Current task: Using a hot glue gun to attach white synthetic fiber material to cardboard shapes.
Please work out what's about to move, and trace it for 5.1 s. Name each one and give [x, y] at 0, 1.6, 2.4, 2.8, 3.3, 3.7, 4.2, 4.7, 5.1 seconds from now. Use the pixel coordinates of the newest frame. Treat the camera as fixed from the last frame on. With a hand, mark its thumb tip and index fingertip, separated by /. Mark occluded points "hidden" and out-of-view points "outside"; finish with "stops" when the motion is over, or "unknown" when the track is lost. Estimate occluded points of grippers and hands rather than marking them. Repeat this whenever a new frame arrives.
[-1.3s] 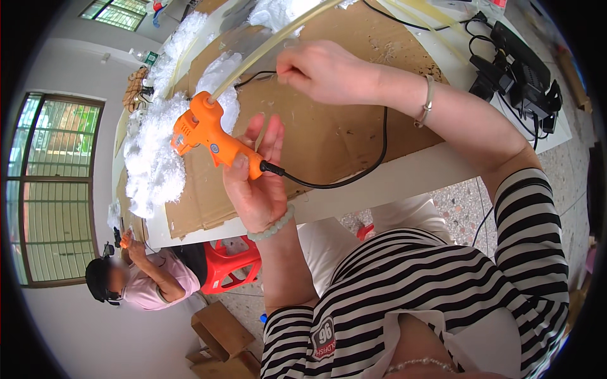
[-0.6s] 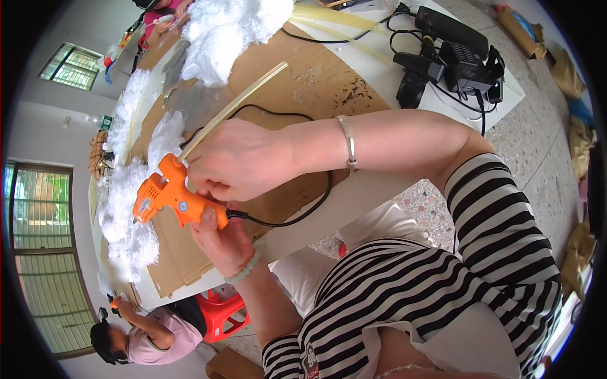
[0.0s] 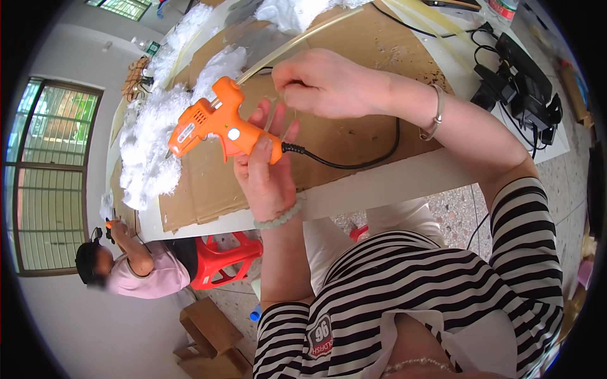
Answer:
orange hot glue gun: [220, 121] [219, 127] [193, 144] [185, 154] [181, 156] [180, 171] [178, 168] [282, 65] [297, 59]
left hand: [265, 138]/[255, 109] [266, 133]/[253, 113] [233, 144]/[224, 124] [214, 154]/[210, 134] [212, 172]/[212, 141] [208, 184]/[208, 153] [216, 177]/[212, 149] [310, 103]/[326, 87] [283, 111]/[273, 101]
right hand: [287, 94]/[297, 92] [284, 130]/[286, 126] [274, 49]/[294, 62] [311, 74]/[297, 73] [324, 74]/[326, 72] [303, 98]/[301, 94] [286, 128]/[265, 124] [292, 85]/[285, 96] [293, 84]/[284, 89]

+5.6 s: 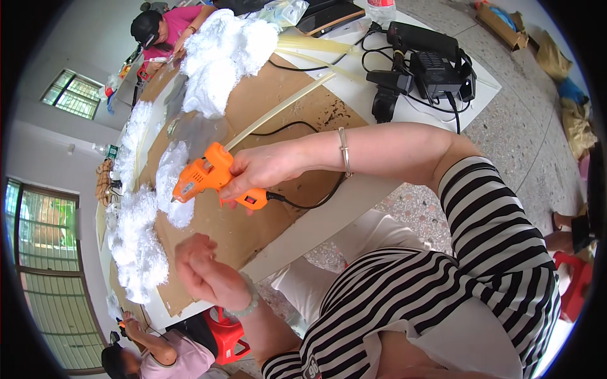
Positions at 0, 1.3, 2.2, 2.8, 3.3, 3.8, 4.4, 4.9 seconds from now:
orange hot glue gun: [214, 174] [224, 129] [239, 98] [238, 110] [234, 107] [231, 100] [250, 96] [249, 111]
white fuzzy wing-shaped fabric piece: [172, 180] [172, 190] [216, 203] [241, 202] [199, 177] [187, 160] [249, 208] [244, 228]
left hand: [196, 245]/[210, 249] [149, 205]/[149, 204] [183, 193]/[185, 189] [232, 207]/[234, 199] [194, 184]/[190, 183] [180, 166]/[180, 163] [215, 231]/[224, 220] [214, 228]/[210, 225]
right hand: [221, 196]/[225, 203] [228, 147]/[231, 153] [233, 105]/[231, 112] [228, 116]/[226, 121] [229, 121]/[231, 127] [228, 121]/[233, 125] [239, 95]/[236, 100] [231, 105]/[228, 107]

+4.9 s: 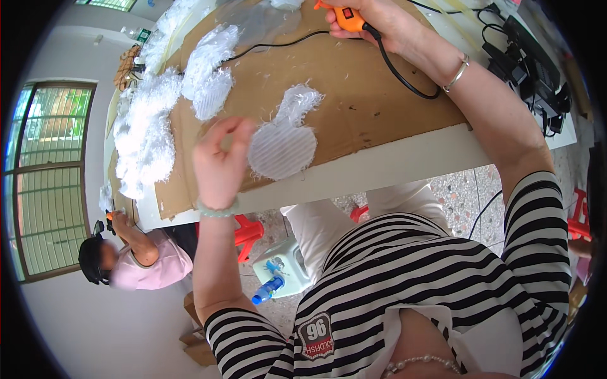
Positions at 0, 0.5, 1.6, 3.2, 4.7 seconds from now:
orange hot glue gun: [343, 9] [341, 7] [295, 33] [290, 6] [296, 100]
white fuzzy wing-shaped fabric piece: [285, 137] [317, 115] [291, 108] [267, 131] [267, 131]
left hand: [249, 127]/[244, 122] [312, 129]/[313, 112] [313, 134]/[301, 111] [209, 130]/[217, 132] [334, 93]/[317, 71]
right hand: outside [319, 2]/[316, 7] [293, 57]/[290, 63] [325, 26]/[302, 5] [445, 255]/[427, 242]

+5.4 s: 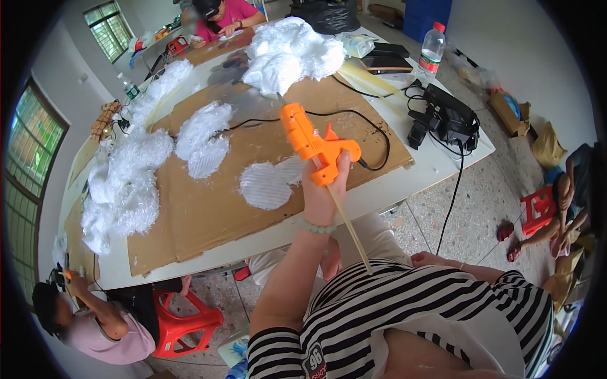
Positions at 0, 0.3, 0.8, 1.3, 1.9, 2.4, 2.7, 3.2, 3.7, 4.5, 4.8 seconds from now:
orange hot glue gun: [315, 147] [316, 141] [310, 145] [299, 143] [282, 113] [256, 120] [264, 114] [257, 116] [263, 113] [258, 115] [256, 114]
white paper tissue: hidden hidden hidden [422, 250] [332, 110] [322, 123] [327, 127] [353, 117] [404, 162] [504, 298] [500, 298]
left hand: [341, 153]/[331, 137] [346, 150]/[336, 137] [340, 146]/[329, 135] [329, 151]/[315, 137] [329, 117]/[317, 107] [309, 122]/[290, 113] [315, 122]/[298, 110] [301, 118]/[288, 109] [310, 121]/[296, 109] [303, 119]/[290, 111] [301, 117]/[286, 108]
right hand: [409, 267]/[406, 267] [408, 253]/[401, 253] [401, 249]/[397, 248] [425, 255]/[416, 248] [338, 119]/[334, 106] [345, 111]/[344, 111] [337, 121]/[329, 115] [379, 98]/[370, 100] [477, 194]/[487, 202] [437, 236]/[429, 240] [430, 232]/[421, 232]

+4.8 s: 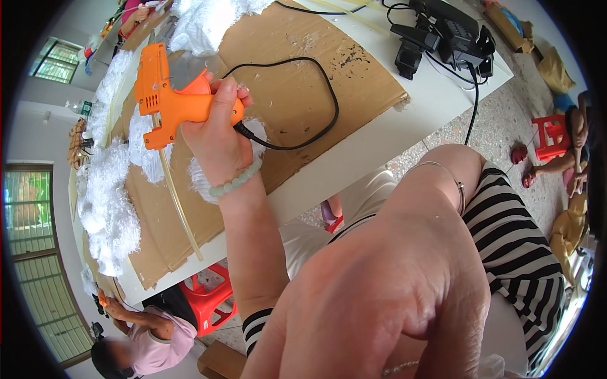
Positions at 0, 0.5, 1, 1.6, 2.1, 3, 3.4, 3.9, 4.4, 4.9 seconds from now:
orange hot glue gun: [168, 104] [168, 105] [171, 102] [171, 103] [167, 110] [174, 105] [175, 104] [198, 87] [230, 38] [283, 23]
white paper tissue: [491, 367] [480, 363] [488, 357] [498, 349] [518, 196] outside [396, 20] stops
left hand: [226, 80]/[208, 74] [228, 83]/[209, 75] [231, 82]/[211, 74] [228, 84]/[212, 76] [224, 88]/[206, 81] [227, 86]/[211, 78] [228, 85]/[213, 78] [250, 73]/[228, 60] [278, 70]/[251, 54] [188, 189]/[175, 179]
right hand: [386, 374]/[374, 366] outside/[383, 372] [444, 366]/[435, 352] [476, 374]/[438, 370] [512, 373]/outside outside [380, 10]/[386, 6] [246, 91]/[230, 49] [223, 56]/[222, 62] [280, 19]/[260, 38]

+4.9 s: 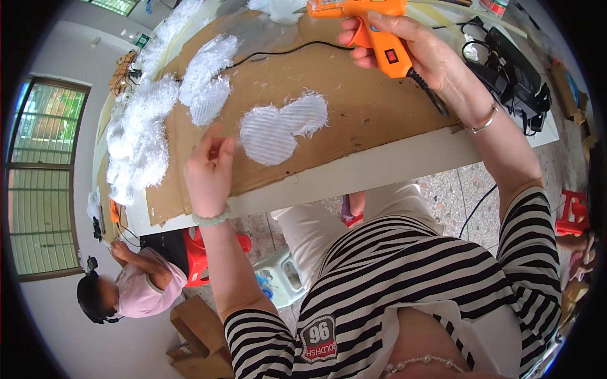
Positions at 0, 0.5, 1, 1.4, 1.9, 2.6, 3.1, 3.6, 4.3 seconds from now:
orange hot glue gun: [372, 17] [372, 31] [369, 21] [364, 20] [377, 17] [373, 28] [380, 26] [376, 25] [375, 41]
clear plastic cutout: hidden hidden hidden hidden hidden [263, 40] [248, 16] [177, 31] [261, 116]
left hand: [231, 140]/[221, 127] [237, 148]/[235, 137] [254, 138]/[263, 148] [261, 143]/[259, 131] [209, 83]/[223, 92] [261, 30]/[247, 27] [232, 1]/[233, 0] [163, 21]/[171, 15] [280, 137]/[286, 119]
right hand: [372, 12]/[346, 24] [365, 35]/[347, 37] [375, 24]/[346, 31] [369, 25]/[342, 32] [377, 18]/[351, 26] [375, 32]/[354, 40] [377, 32]/[356, 38] [369, 29]/[353, 34] [367, 34]/[350, 39]

